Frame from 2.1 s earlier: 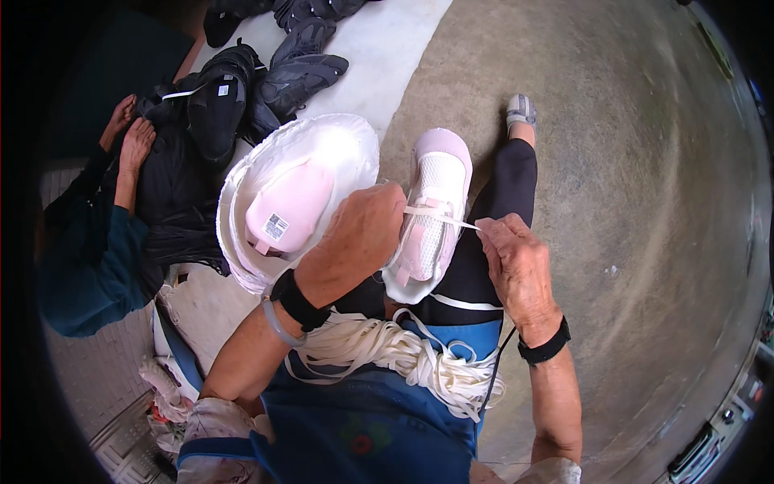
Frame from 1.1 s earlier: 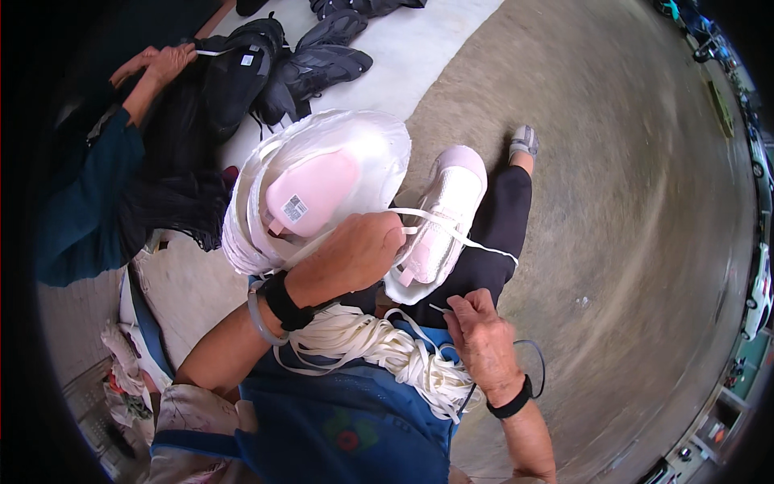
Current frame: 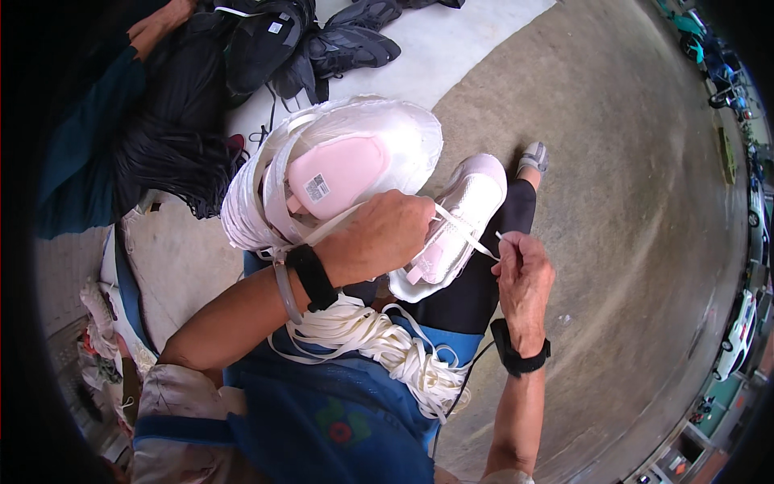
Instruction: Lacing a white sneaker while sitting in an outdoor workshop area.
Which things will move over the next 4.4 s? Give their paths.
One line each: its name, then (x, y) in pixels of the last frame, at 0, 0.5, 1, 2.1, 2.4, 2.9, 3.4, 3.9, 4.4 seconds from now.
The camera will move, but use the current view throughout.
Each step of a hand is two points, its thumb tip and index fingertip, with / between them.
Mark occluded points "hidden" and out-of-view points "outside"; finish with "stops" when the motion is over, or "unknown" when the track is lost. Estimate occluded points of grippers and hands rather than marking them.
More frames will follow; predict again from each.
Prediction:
white and pink sneaker upper: (453, 227) (454, 226) (454, 227) (456, 224) (453, 226) (457, 226) (461, 221) (463, 203) (470, 203)
white flat shoelace: (458, 227) (461, 225) (460, 225) (463, 224) (460, 228) (464, 224) (467, 232) (478, 231) (480, 232)
left hand: (424, 221)/(415, 224) (423, 218)/(419, 219) (427, 215)/(424, 215) (427, 238)/(429, 208) (421, 239)/(421, 219) (425, 242)/(428, 227) (431, 244)/(430, 225) (422, 239)/(429, 221) (431, 236)/(429, 219)
right hand: (504, 245)/(503, 241) (487, 246)/(486, 240) (483, 253)/(483, 245) (462, 257)/(473, 250) (465, 263)/(475, 249) (466, 258)/(470, 243) (433, 276)/(436, 266) (440, 235)/(443, 225) (440, 239)/(445, 239)

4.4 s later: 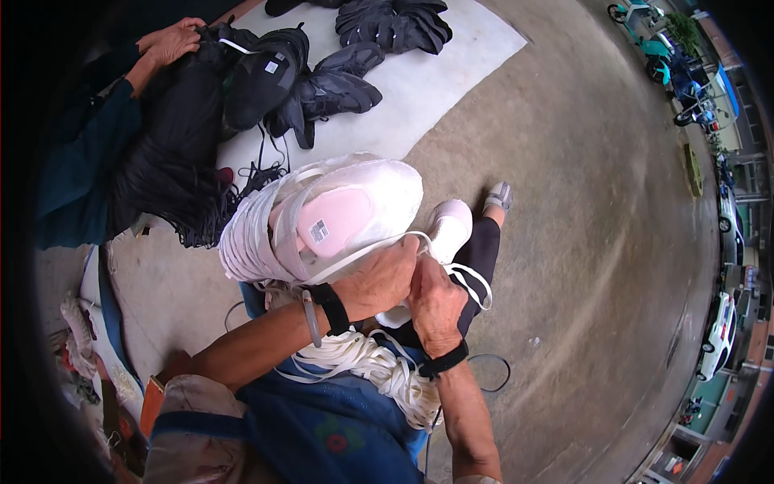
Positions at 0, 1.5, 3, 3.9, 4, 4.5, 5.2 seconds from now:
white and pink sneaker upper: (441, 242) (422, 261) (430, 266) stops
white flat shoelace: (451, 266) (452, 296) (426, 288) (424, 269) (426, 270) (436, 282) (417, 287)
left hand: (409, 271)/(408, 257) (451, 229)/(436, 207) (413, 254)/(416, 248) (410, 258)/(417, 250) (409, 260)/(417, 251) (431, 270)/(438, 262) (422, 257)/(411, 252)
right hand: (417, 273)/(421, 273) (626, 462)/(616, 458) (416, 342)/(418, 343) (434, 278)/(434, 279) (446, 275)/(439, 282) (440, 295)/(450, 292) (415, 329)/(424, 332)

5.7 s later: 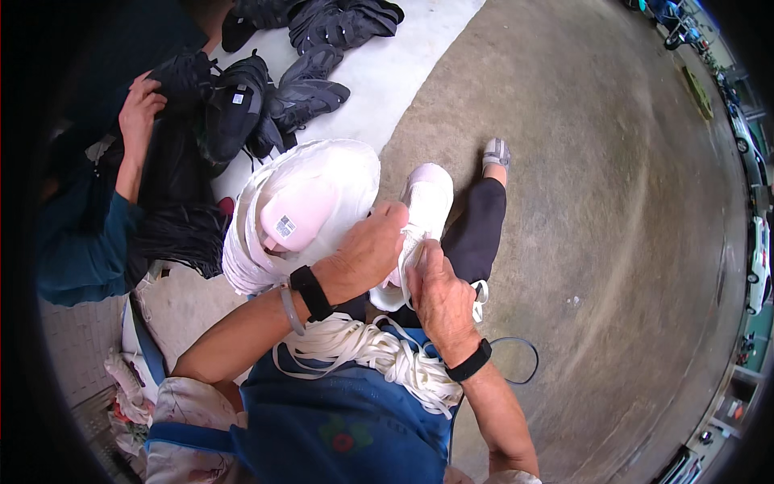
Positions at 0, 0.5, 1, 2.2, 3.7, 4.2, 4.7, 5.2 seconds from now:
white flat shoelace: (408, 247) (421, 236) (411, 237) (418, 255) (392, 247) (396, 252) (401, 254) (406, 252)
left hand: (399, 232)/(397, 223) (402, 236)/(403, 227) (399, 245)/(392, 230) (389, 313)/(392, 264) (381, 255)/(385, 268) (365, 270)/(363, 289) (381, 295)/(368, 302) (401, 341)/(408, 325)
right hand: (414, 269)/(430, 247) (419, 272)/(415, 232) (430, 266)/(438, 234) (431, 274)/(445, 277) (303, 360)/(310, 345) (373, 369)/(366, 341) (532, 447)/(498, 405) (402, 284)/(411, 282)

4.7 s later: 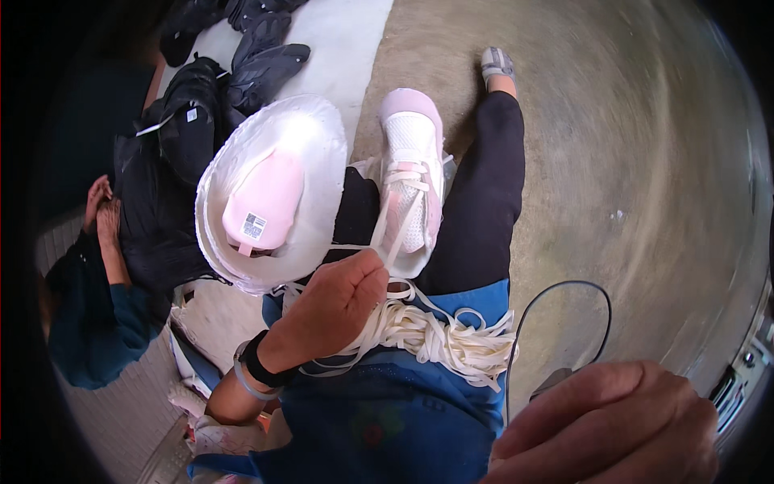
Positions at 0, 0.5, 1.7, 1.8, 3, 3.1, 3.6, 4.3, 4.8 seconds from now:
white and pink sneaker upper: (410, 184) (410, 184) (414, 178) (425, 180) (403, 170) (410, 184) stops
white flat shoelace: (398, 218) (406, 211) (452, 206) (460, 207) (418, 214) (413, 193) (403, 212) (404, 213) (402, 205)
left hand: (384, 276)/(371, 287) (422, 322)/(427, 301) (421, 287)/(398, 226) (424, 293)/(412, 238) (393, 224)/(404, 212) (410, 228)/(419, 216) (387, 236)/(400, 241) (314, 281)/(331, 295) (108, 323)/(109, 321)
right hand: outside (409, 255)/(421, 247) (476, 227)/(476, 239) (482, 227)/(484, 238) (444, 264)/(438, 269) (416, 273)/(414, 271) (438, 266)/(421, 261) (462, 224)/(451, 235) (529, 214)/(523, 221)

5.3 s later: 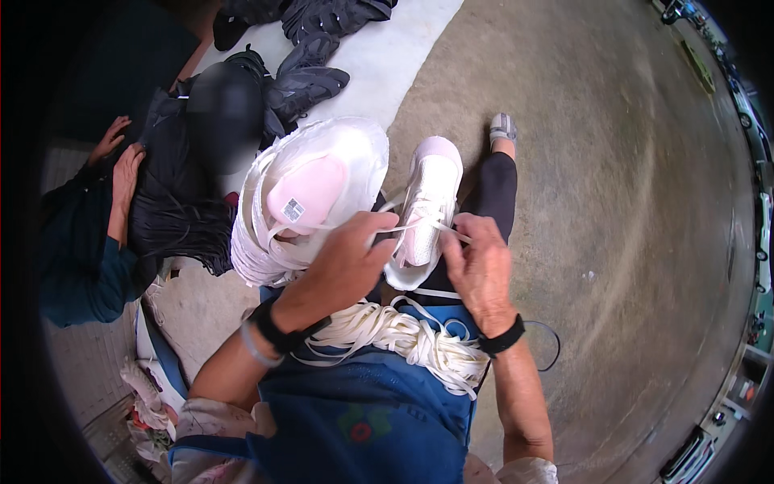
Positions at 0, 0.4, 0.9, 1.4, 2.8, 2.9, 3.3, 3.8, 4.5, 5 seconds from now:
left hand: (389, 241)/(392, 219) (396, 227)/(392, 224) (407, 224)/(395, 225) (402, 210)/(394, 206) (426, 274)/(433, 260) (430, 276)/(437, 262) (399, 259)/(411, 245) (414, 268)/(424, 253) (399, 223)/(401, 212) (383, 214)/(397, 193)
right hand: (457, 233)/(464, 222) (446, 233)/(453, 221) (454, 234)/(458, 229) (451, 224)/(457, 219) (449, 243)/(458, 237) (451, 243)/(460, 236) (445, 242)/(455, 235) (445, 244)/(455, 234) (475, 237)/(473, 235) (496, 238)/(493, 241)

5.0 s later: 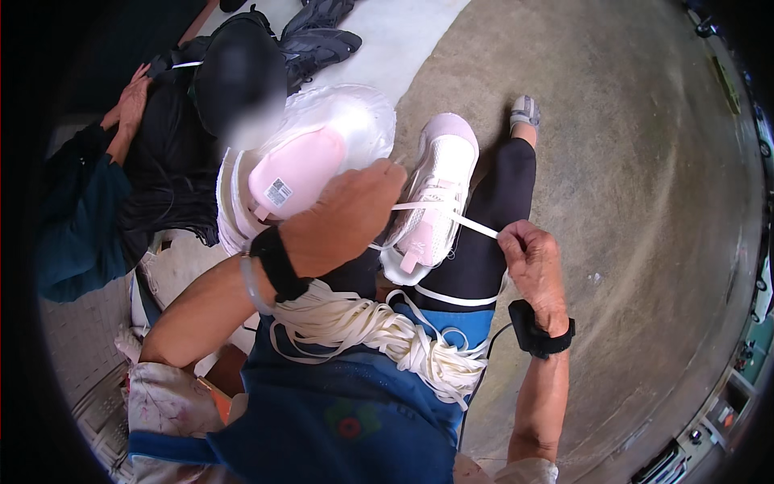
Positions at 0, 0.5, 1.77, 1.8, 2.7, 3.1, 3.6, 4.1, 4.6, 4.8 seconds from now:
white and pink sneaker upper: (433, 200) (433, 200) (435, 198) (437, 199) (435, 200) (434, 200) (435, 190) (438, 188) stops
white flat shoelace: (438, 208) (441, 210) (454, 213) (456, 214) (448, 209) (446, 209) (427, 194) (431, 184) (428, 179) (428, 179)
left hand: (383, 202)/(401, 179) (381, 233)/(383, 233) (403, 195)/(403, 204) (406, 196)/(405, 206) (393, 207)/(398, 206) (395, 200)/(393, 205) (404, 197)/(403, 203) (409, 198)/(401, 206) (406, 196)/(397, 204) (400, 213)/(394, 210)
right hand: (508, 239)/(504, 241) (461, 304)/(459, 287) (458, 302)/(461, 291) (451, 301)/(455, 292) (457, 301)/(455, 293) (460, 259)/(457, 250) (424, 222)/(430, 217) (429, 215)/(433, 199) (421, 210)/(424, 205) (419, 210)/(422, 204)

